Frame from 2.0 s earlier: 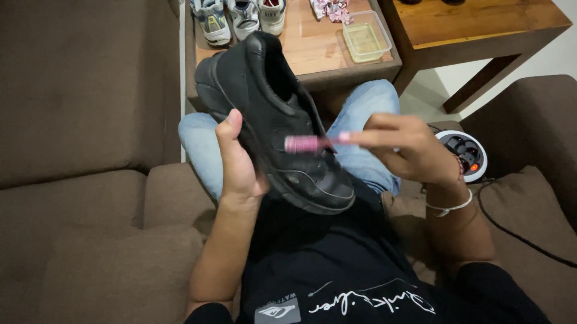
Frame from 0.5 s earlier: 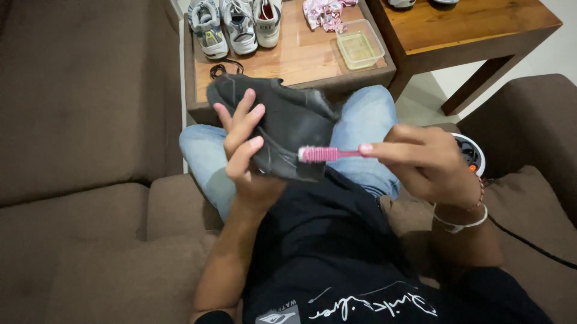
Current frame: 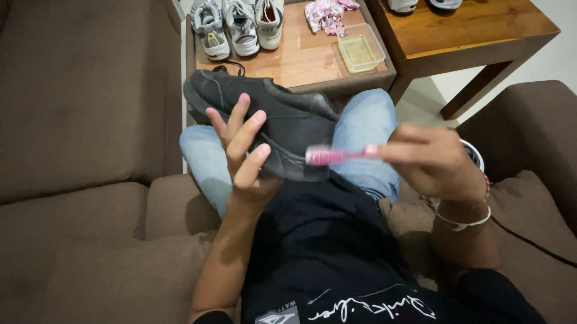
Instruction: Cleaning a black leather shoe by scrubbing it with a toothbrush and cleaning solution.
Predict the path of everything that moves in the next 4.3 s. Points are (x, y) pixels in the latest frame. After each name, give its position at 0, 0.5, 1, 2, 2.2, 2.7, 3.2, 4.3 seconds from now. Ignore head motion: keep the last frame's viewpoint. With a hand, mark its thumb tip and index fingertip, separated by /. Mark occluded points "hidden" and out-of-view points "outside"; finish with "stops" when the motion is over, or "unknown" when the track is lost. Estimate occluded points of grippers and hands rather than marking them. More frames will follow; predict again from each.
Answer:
black leather shoe: (269, 121) (273, 131) (270, 134) (272, 135) (260, 132) (239, 129) (213, 132) (263, 127)
pink toothbrush: (353, 154) (344, 150) (350, 138) (349, 136) (326, 160) (323, 141) (319, 115) (330, 132)
left hand: (275, 148)/(266, 153) (285, 136)/(242, 145) (313, 158)/(236, 141) (319, 165)/(237, 141) (264, 133)/(222, 134) (286, 170)/(206, 121) (226, 163)/(202, 111) (275, 190)/(237, 109)
right hand: (387, 157)/(371, 151) (371, 151)/(357, 145) (376, 141)/(365, 135) (372, 138)/(362, 132) (352, 155)/(337, 154) (351, 135)/(333, 137) (348, 132)/(327, 119) (370, 137)/(346, 137)

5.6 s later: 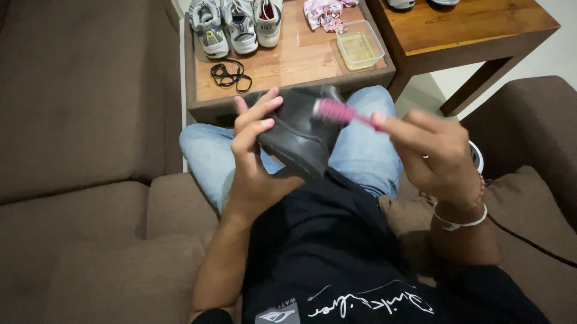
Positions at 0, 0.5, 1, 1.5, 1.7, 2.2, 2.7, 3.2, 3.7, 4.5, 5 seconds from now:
black leather shoe: (299, 129) (242, 116) (236, 117) (244, 116) (249, 113) (281, 130) (257, 122) (249, 113) (221, 120) (216, 132) (217, 127)
pink toothbrush: (360, 118) (356, 119) (348, 151) (350, 147) (357, 124) (347, 129) (322, 140) (321, 144) (328, 121) (319, 116) (299, 139)
left hand: (318, 163)/(271, 128) (274, 141)/(297, 155) (283, 154)/(295, 161) (287, 153)/(299, 161) (269, 144)/(284, 156) (321, 169)/(242, 129) (289, 159)/(226, 119) (244, 163)/(210, 104) (196, 146)/(188, 99) (218, 147)/(172, 110) (238, 142)/(164, 126)
right hand: (395, 129)/(379, 116) (393, 129)/(374, 115) (384, 153)/(363, 144) (386, 152)/(365, 142) (389, 134)/(374, 122) (371, 134)/(362, 124) (358, 134)/(332, 135) (361, 139)/(335, 139) (360, 130)/(337, 117) (353, 127)/(328, 109) (329, 145)/(307, 133)

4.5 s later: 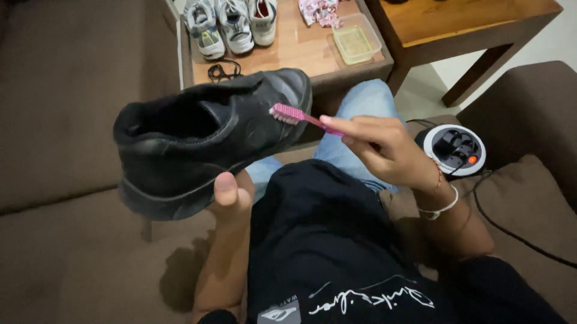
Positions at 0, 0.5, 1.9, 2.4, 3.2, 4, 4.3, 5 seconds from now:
black leather shoe: (212, 140) (213, 134) (251, 105) (305, 130) stops
pink toothbrush: (313, 120) (294, 143) (292, 150) (338, 93) (352, 112) (363, 102) (376, 81) (364, 85)
left hand: (213, 155)/(168, 120) (234, 149)/(161, 136) (274, 123)/(239, 101) (309, 160)/(283, 99) (303, 169)/(277, 99) (308, 170)/(283, 105) stops
right hand: (348, 129)/(322, 113) (325, 148)/(302, 137) (311, 162)/(295, 132) (369, 106)/(349, 93) (386, 114)/(362, 110) (395, 112)/(378, 100) (403, 99)/(390, 86) (396, 98)/(380, 86)

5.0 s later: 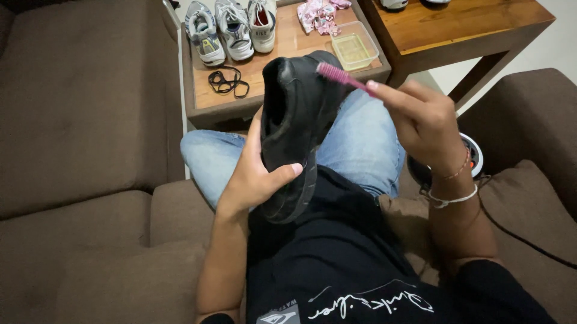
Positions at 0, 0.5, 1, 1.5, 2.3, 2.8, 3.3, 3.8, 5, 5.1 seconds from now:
black leather shoe: (296, 131) (298, 135) (295, 136) (299, 136) (297, 138) (286, 136) (293, 138) (300, 142) (295, 139) (295, 139)
pink toothbrush: (357, 84) (329, 123) (328, 126) (344, 91) (336, 115) (320, 151) (326, 117) (326, 127) (321, 134) (325, 113)
left hand: (300, 164)/(276, 99) (304, 171)/(277, 99) (300, 164)/(276, 99) (306, 169)/(276, 100) (304, 168)/(275, 102) (252, 124)/(265, 93) (264, 140)/(274, 104) (298, 175)/(275, 102) (269, 132)/(277, 100) (270, 133)/(280, 99)
right hand: (389, 96)/(372, 85) (365, 119)/(341, 119) (364, 122)/(336, 123) (376, 102)/(356, 92) (370, 117)/(347, 113) (356, 141)/(330, 141) (360, 122)/(336, 114) (363, 129)/(340, 123) (355, 129)/(329, 125) (361, 118)/(336, 110)

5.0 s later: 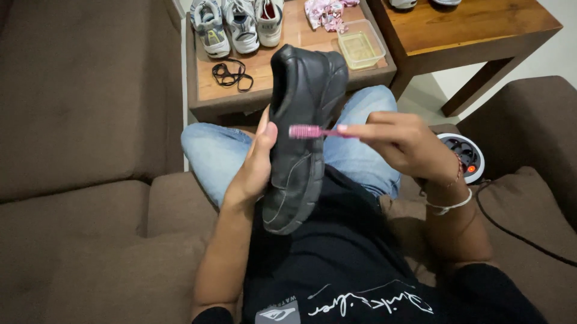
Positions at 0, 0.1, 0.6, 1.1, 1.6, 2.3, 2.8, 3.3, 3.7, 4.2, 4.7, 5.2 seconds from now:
black leather shoe: (301, 137) (301, 137) (294, 136) (246, 133) (259, 81) (277, 69) (286, 67) (282, 67) (282, 65) (283, 70) stops
pink toothbrush: (328, 132) (333, 112) (333, 105) (326, 39) (330, 44) (321, 45) (295, 72) (289, 72) (293, 76) (302, 69) (312, 68) (309, 54)
left hand: (276, 128)/(285, 96) (277, 130)/(287, 96) (274, 134)/(282, 106) (243, 116)/(226, 110) (266, 66)/(239, 49) (284, 86)/(256, 60) (282, 85)/(263, 55) (282, 83)/(251, 61) (280, 81)/(251, 59) (282, 84)/(264, 66) (274, 87)/(264, 56) (278, 82)/(256, 58)
right hand: (362, 129)/(336, 124) (368, 118)/(344, 109) (358, 107)/(338, 100) (334, 61)/(329, 38) (336, 69)/(329, 46) (334, 60)/(323, 46) (317, 84)/(301, 70) (308, 81)/(292, 70) (315, 85)/(300, 74) (324, 81)/(312, 69) (327, 81)/(319, 70) (327, 71)/(316, 53)

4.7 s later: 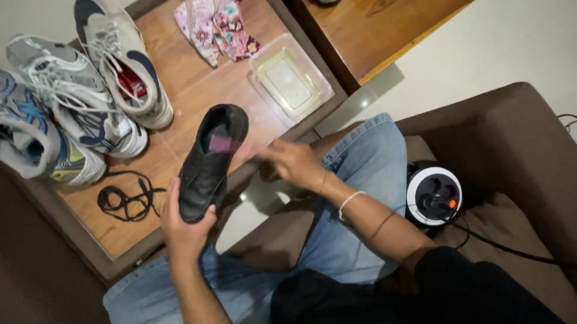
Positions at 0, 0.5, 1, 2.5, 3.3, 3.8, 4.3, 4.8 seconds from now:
black leather shoe: (211, 164) (208, 166) (208, 162) (207, 147) (207, 147) (207, 147) (207, 147) (212, 149)
pink toothbrush: (245, 151) (237, 148) (219, 194) (293, 95) (299, 96) (291, 100) (300, 94) (292, 96)
left hand: (213, 207)/(177, 179) (215, 199)/(168, 189) (217, 197)/(161, 198) (209, 199)/(201, 178) (323, 258)/(323, 258) outside (337, 284)/(335, 235) (175, 137)/(170, 127)
right hand: (272, 160)/(257, 153) (270, 160)/(248, 149) (256, 194)/(228, 193) (314, 124)/(300, 99) (318, 120)/(307, 100) (310, 124)/(299, 105) (322, 123)/(309, 101) (309, 121)/(300, 101)

